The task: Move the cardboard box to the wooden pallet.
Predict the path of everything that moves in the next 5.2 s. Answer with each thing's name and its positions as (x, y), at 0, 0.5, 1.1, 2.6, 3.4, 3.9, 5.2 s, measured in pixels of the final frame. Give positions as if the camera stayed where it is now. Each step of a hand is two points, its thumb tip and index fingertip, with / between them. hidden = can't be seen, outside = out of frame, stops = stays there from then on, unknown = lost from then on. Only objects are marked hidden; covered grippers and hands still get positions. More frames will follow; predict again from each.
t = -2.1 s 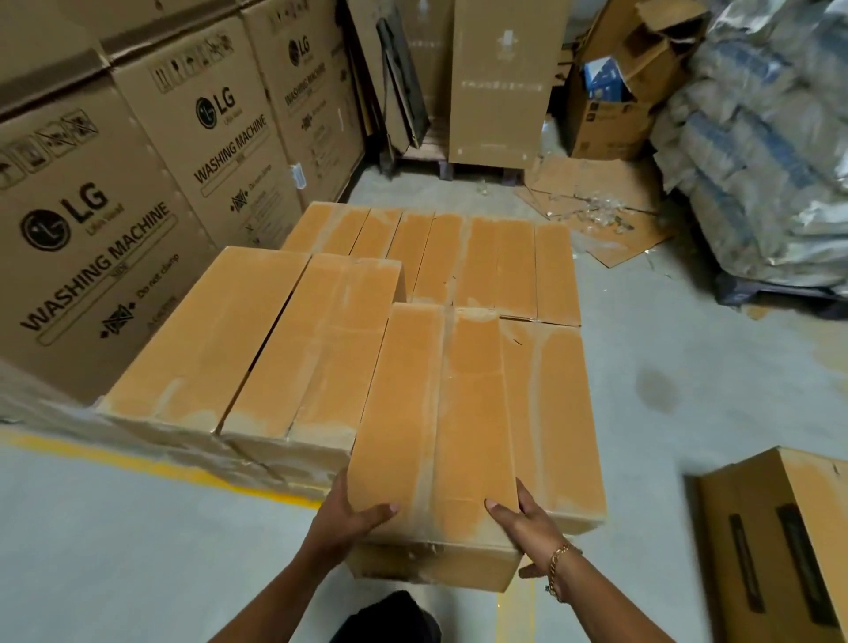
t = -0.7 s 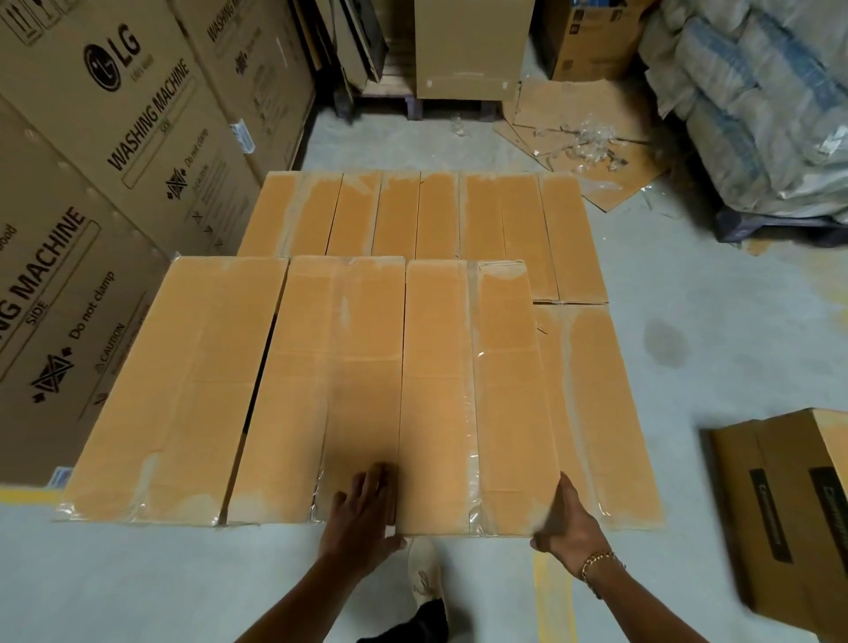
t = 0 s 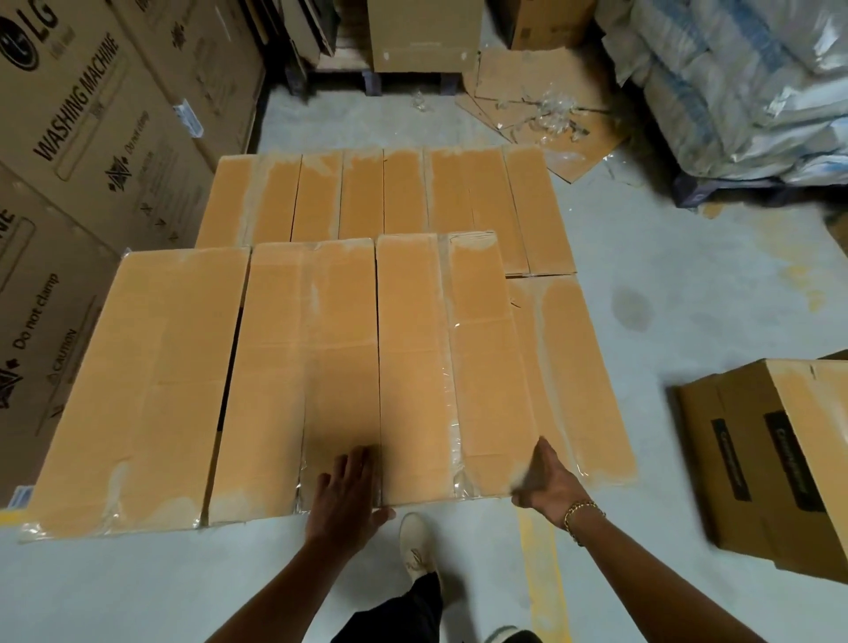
taped brown cardboard box: hidden outside outside outside outside outside (757, 455)
left hand: (393, 536)/(369, 468) (471, 466)/(444, 432) outside/(780, 475) outside outside outside outside
right hand: (511, 503)/(541, 439) (585, 503)/(620, 461) outside outside outside outside outside

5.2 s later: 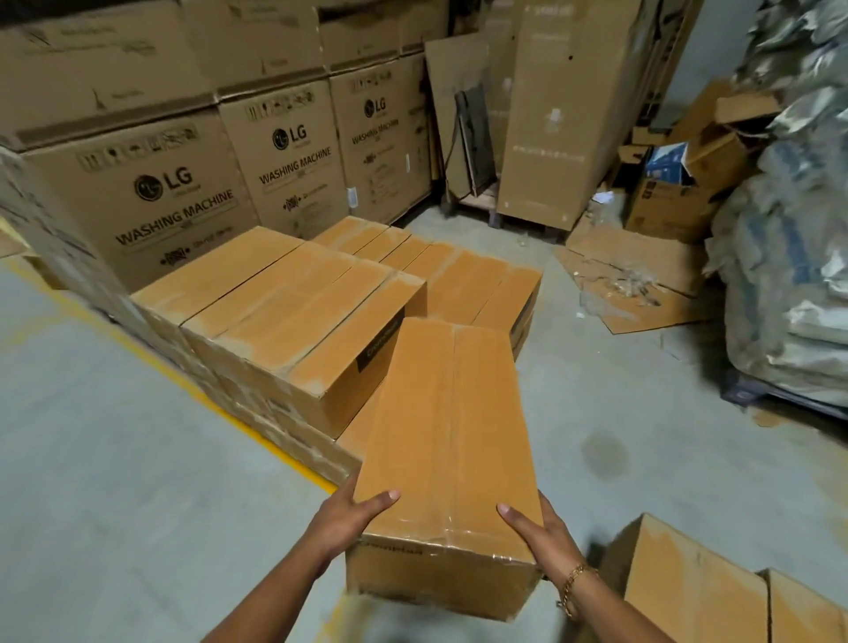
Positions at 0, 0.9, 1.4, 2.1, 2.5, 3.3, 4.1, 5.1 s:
taped brown cardboard box: (450, 451) (389, 372) (379, 368) (405, 354) (408, 357) (412, 355) (383, 382) (383, 382)
left hand: (396, 488)/(374, 465) (331, 390)/(333, 379) (300, 427)/(319, 375) (318, 420)/(332, 376) (317, 420)/(335, 377) (315, 421)/(333, 383) (346, 416)/(355, 393) outside
right hand: (501, 505)/(525, 491) (389, 404)/(419, 412) (349, 433)/(403, 423) (380, 410)/(423, 412) (383, 422)/(426, 418) (388, 424)/(431, 419) (417, 444)/(453, 450) outside

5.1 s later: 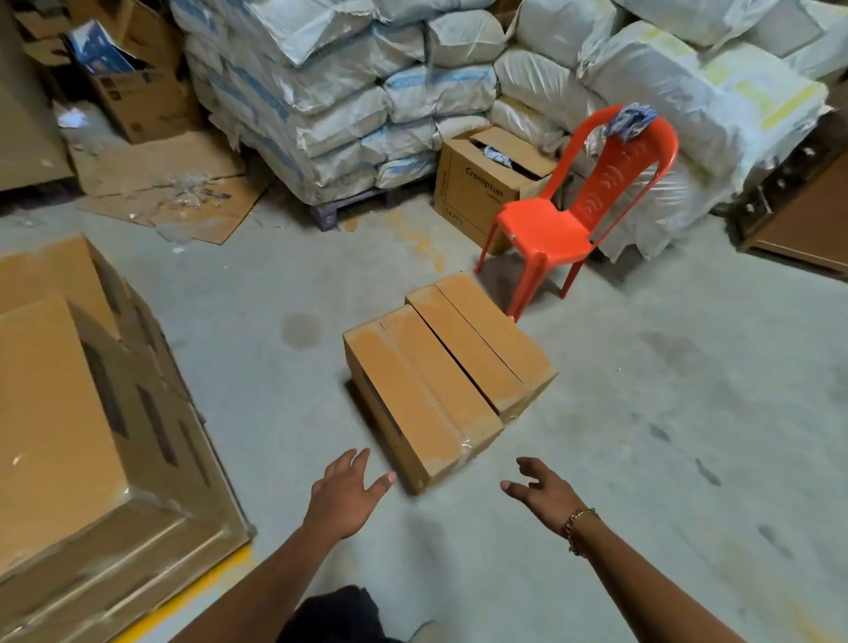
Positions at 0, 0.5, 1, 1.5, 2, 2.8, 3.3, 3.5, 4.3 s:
taped brown cardboard box: (419, 391) (419, 391) (419, 391) (417, 377) (400, 325) (224, 202) (147, 163) (117, 140) outside
left hand: (391, 470)/(367, 444) (420, 430)/(397, 430) (431, 431)/(415, 441) (427, 425)/(412, 433) (397, 348)/(380, 356) (149, 228)/(118, 236) (60, 138)/(44, 173) (35, 107)/(20, 142) outside
right hand: (501, 482)/(515, 461) (494, 417)/(501, 413) (491, 411)/(507, 416) (476, 407)/(486, 413) (466, 335)/(476, 340) (283, 212)/(308, 203) (183, 143)/(197, 137) (151, 112)/(165, 109) (19, 37)/(33, 36)

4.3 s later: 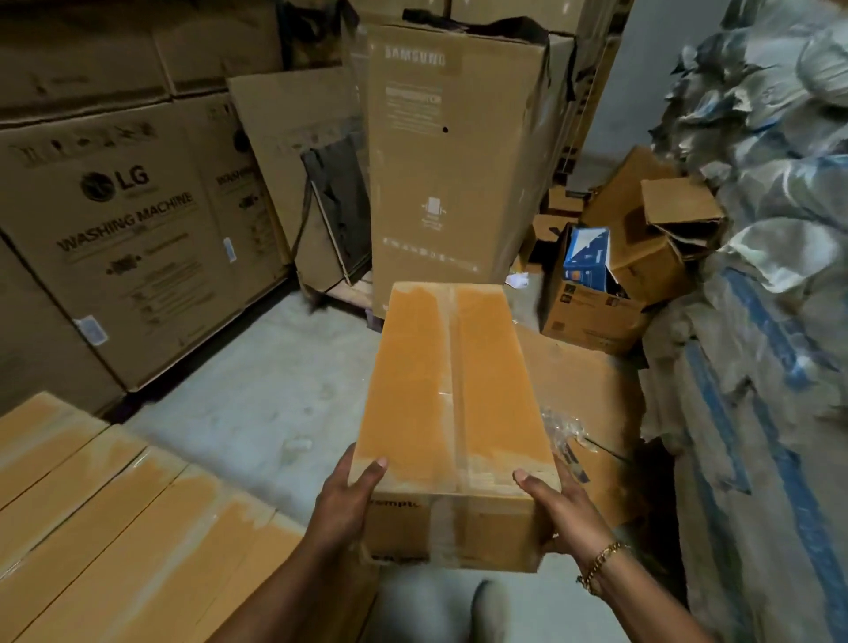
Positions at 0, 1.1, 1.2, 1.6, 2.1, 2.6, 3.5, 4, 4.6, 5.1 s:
taped brown cardboard box: (450, 404) (191, 279) (160, 277) (67, 284) (7, 310) outside outside outside outside outside
left hand: (383, 450)/(358, 435) (187, 312)/(165, 332) (164, 311)/(137, 337) (106, 309)/(80, 347) (80, 308)/(73, 347) (21, 331)/(19, 375) (10, 360)/(1, 396) (40, 374)/(9, 403) outside/(26, 417) outside/(36, 430)
right hand: (517, 471)/(540, 443) (250, 260)/(245, 258) (222, 254)/(215, 253) (132, 255)/(116, 254) (57, 267)/(40, 277) outside outside outside outside unknown

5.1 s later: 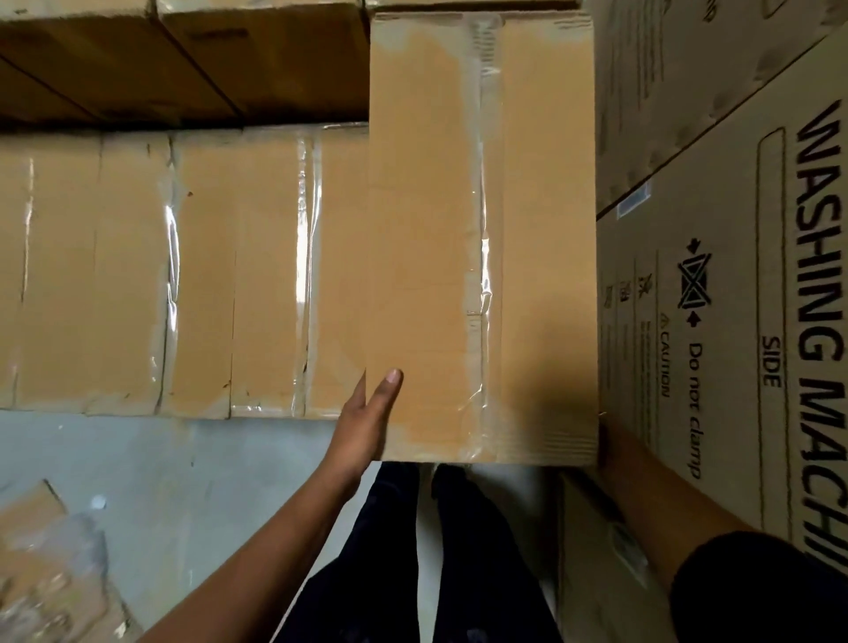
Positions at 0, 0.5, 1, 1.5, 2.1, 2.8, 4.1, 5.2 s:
left hand: (392, 364)/(368, 364) (388, 361)/(362, 356) (371, 394)/(385, 396) (322, 436)/(337, 421) outside outside outside outside

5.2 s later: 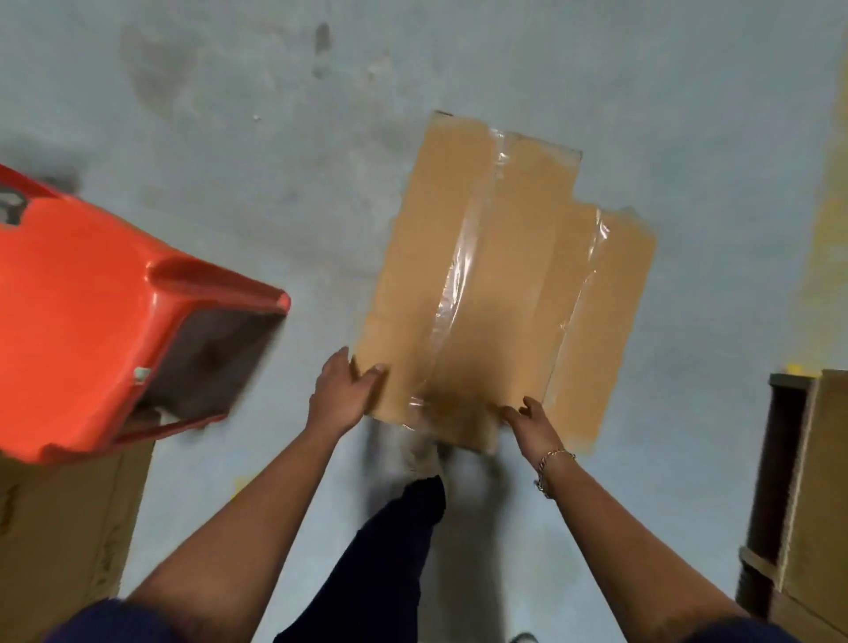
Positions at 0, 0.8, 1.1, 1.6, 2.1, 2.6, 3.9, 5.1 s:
taped brown cardboard box: (464, 276) (513, 307) (643, 414) outside outside outside outside outside
left hand: (388, 360)/(349, 351) (447, 389)/(418, 361) outside/(536, 530) unknown
right hand: (495, 406)/(523, 397) (595, 456)/(613, 425) outside unknown

